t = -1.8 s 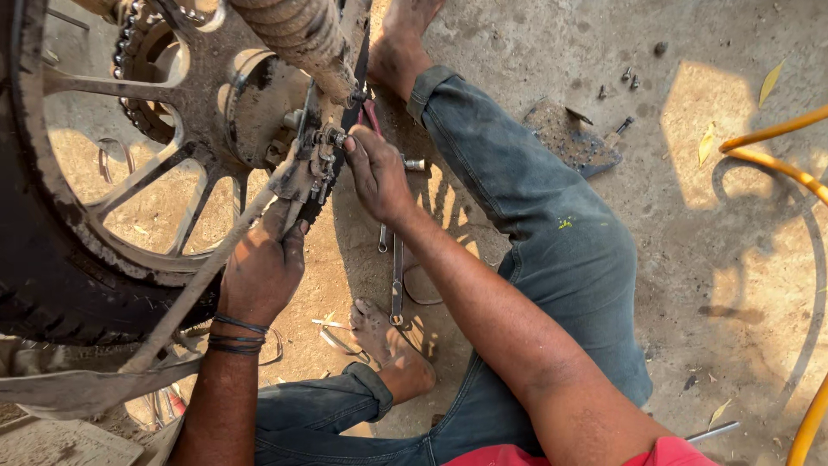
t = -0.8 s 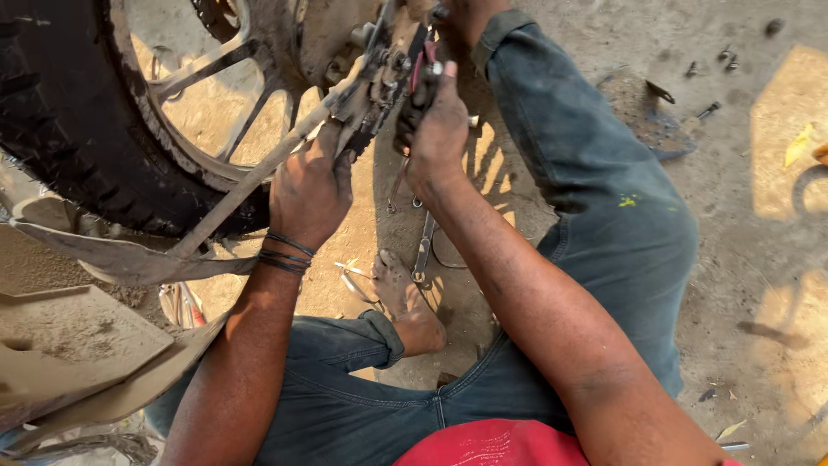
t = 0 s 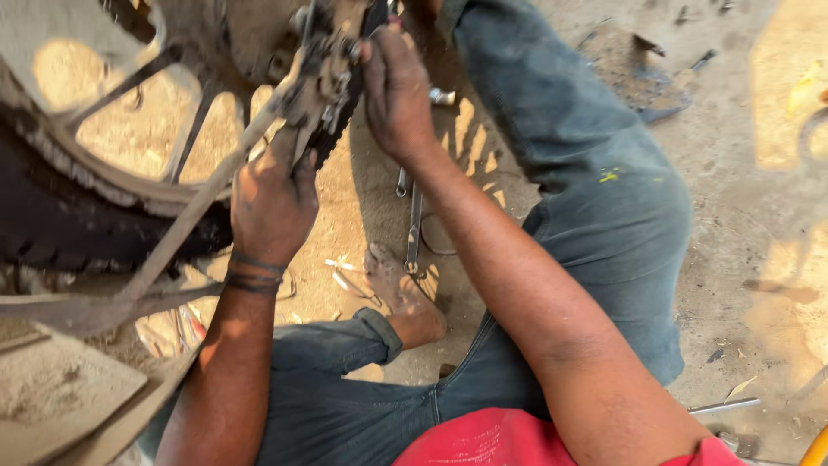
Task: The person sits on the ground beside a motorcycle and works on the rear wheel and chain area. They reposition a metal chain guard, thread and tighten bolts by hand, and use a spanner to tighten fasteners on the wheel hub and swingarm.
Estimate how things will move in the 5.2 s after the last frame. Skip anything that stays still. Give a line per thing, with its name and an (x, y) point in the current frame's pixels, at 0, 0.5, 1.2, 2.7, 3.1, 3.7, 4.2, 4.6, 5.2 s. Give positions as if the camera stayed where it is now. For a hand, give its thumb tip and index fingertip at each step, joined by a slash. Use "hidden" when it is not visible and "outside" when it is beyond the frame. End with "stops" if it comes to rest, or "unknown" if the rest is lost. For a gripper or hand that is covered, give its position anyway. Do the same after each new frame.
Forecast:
silver ring spanner: (383, 41) (378, 69) (371, 64) hidden hidden (383, 46) (383, 88) (384, 27) (378, 120)
right hand: (370, 44)/(375, 50) (374, 70)/(385, 101) (361, 46)/(361, 62) (383, 28)/(368, 37) (374, 35)/(371, 50) (365, 39)/(387, 64) (397, 41)/(384, 102) (376, 33)/(386, 40) (383, 48)/(376, 108)

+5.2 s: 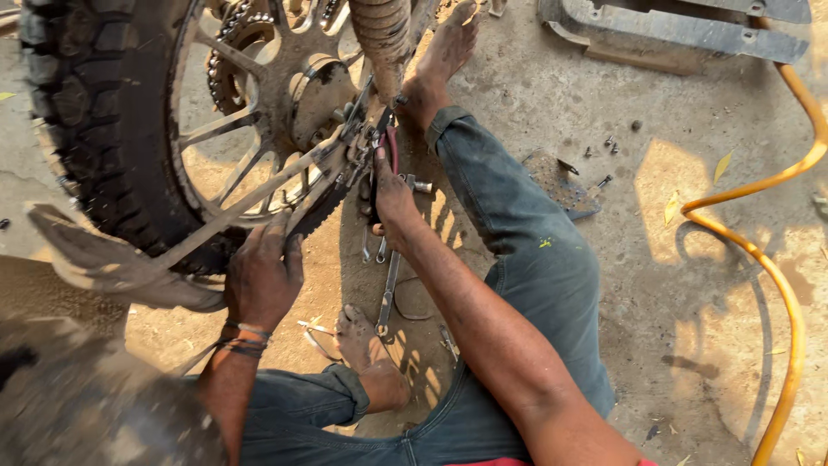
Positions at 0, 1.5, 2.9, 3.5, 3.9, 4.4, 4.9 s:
silver ring spanner: (373, 201) (355, 199) (397, 156) (376, 169) (377, 163) (341, 203) (387, 176)
left hand: (299, 237)/(283, 213) (294, 241)/(282, 217) (299, 247)/(285, 220) (283, 249)/(279, 228) stops
right hand: (385, 150)/(373, 191) (314, 266)/(344, 239) (398, 173)/(390, 178) (388, 159)/(378, 188) (385, 157)/(383, 181) (342, 197)/(335, 233) (403, 173)/(372, 201)

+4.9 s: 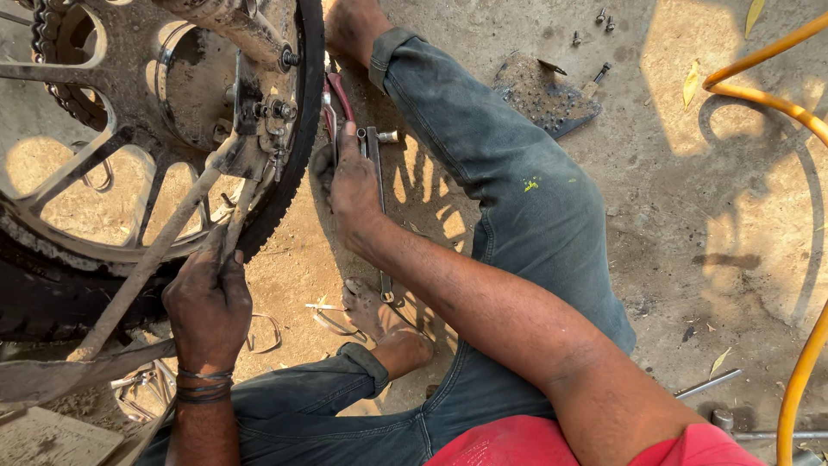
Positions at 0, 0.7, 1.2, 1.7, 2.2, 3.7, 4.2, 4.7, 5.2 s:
silver ring spanner: (333, 140) (318, 116) (303, 187) (326, 127) (318, 116) (314, 117) (319, 138) (319, 126) (317, 114)
right hand: (350, 130)/(325, 173) (319, 106)/(330, 123) (312, 133)/(306, 166) (331, 115)/(328, 154) (320, 99)/(327, 120) (315, 105)/(329, 140) (327, 129)/(318, 179) (327, 117)/(334, 146) (316, 109)/(332, 135)

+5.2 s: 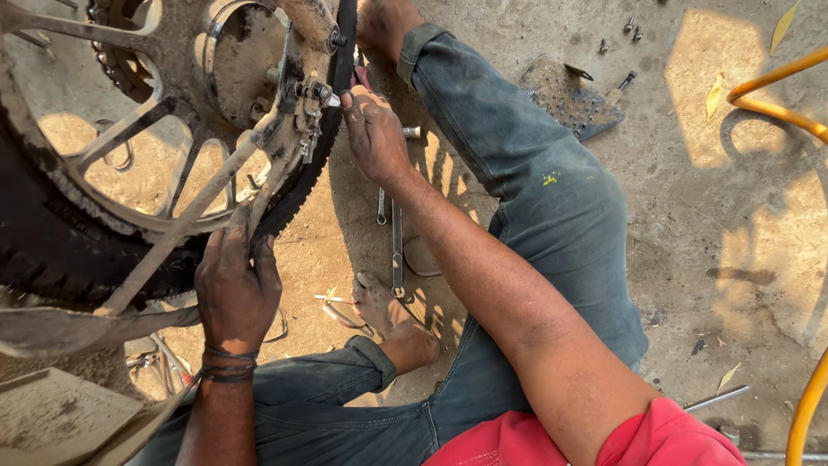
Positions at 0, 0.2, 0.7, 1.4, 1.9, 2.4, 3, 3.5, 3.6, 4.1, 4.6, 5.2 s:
silver ring spanner: (345, 104) (335, 116) (342, 112) (348, 103) (342, 140) (349, 102) (342, 124) (358, 96) (361, 95) (355, 110) (341, 124) (343, 121)
left hand: (266, 239)/(243, 211) (265, 237)/(241, 210) (273, 244)/(243, 211) (265, 243)/(242, 220) (266, 242)/(240, 218) (270, 243)/(241, 216) (271, 240)/(240, 210) (279, 243)/(243, 211) (278, 244)/(242, 212) (275, 245)/(238, 220) (284, 244)/(238, 214) (283, 252)/(236, 218)
right hand: (346, 98)/(358, 126) (340, 109)/(340, 151) (344, 102)/(349, 136) (345, 95)/(353, 110) (363, 110)/(349, 160) (344, 100)/(362, 136) (349, 110)/(344, 155) (338, 101)/(358, 121) (335, 100)/(357, 123) (336, 113)/(356, 132) (356, 129)/(348, 169) (349, 101)/(341, 119)

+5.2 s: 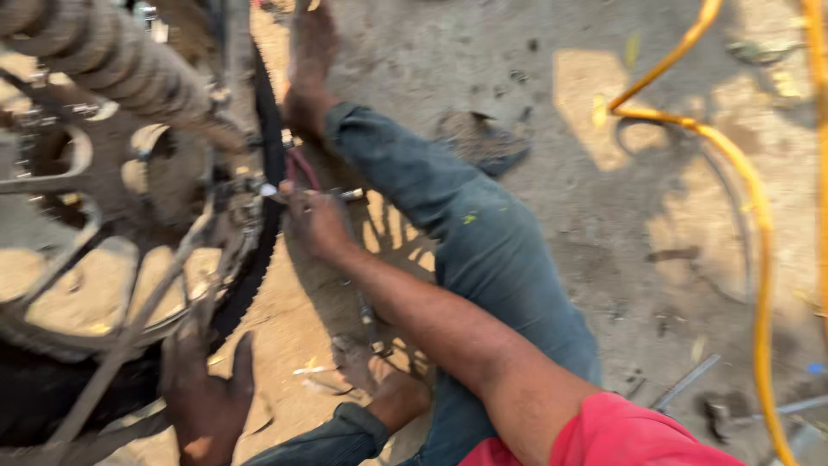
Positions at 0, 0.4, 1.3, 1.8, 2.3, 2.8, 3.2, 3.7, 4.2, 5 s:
silver ring spanner: (285, 198) (288, 195) (284, 212) (279, 211) (292, 209) outside (712, 83) hidden hidden (683, 200)
long yellow hose: (618, 110) (618, 110) (618, 110) (618, 110) (618, 110) (618, 110) (704, 54) outside outside (668, 186)
left hand: (247, 336)/(193, 314) (254, 326)/(200, 308) (247, 330)/(196, 307) (249, 333)/(196, 305) (249, 339)/(188, 308) (243, 329)/(188, 298) (248, 327)/(188, 295) (258, 295)/(211, 278) (249, 299)/(199, 271) unknown
right hand: (286, 179)/(283, 196) (284, 193)/(292, 214) (283, 216)/(294, 248) (281, 222)/(301, 263) (288, 164)/(271, 194) outside outside (231, 83)/(242, 13) (341, 73)/(373, 41) (648, 159)/(618, 170)

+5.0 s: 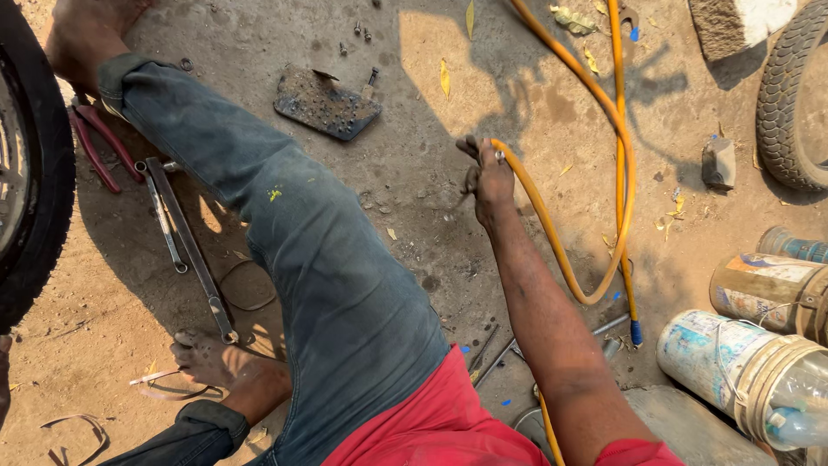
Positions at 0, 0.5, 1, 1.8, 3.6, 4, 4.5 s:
silver ring spanner: (498, 158) (562, 80) outside (703, 137) (173, 199) (61, 146) (25, 141)
long yellow hose: (505, 150) (561, 73) outside (731, 160) (530, 303) stops

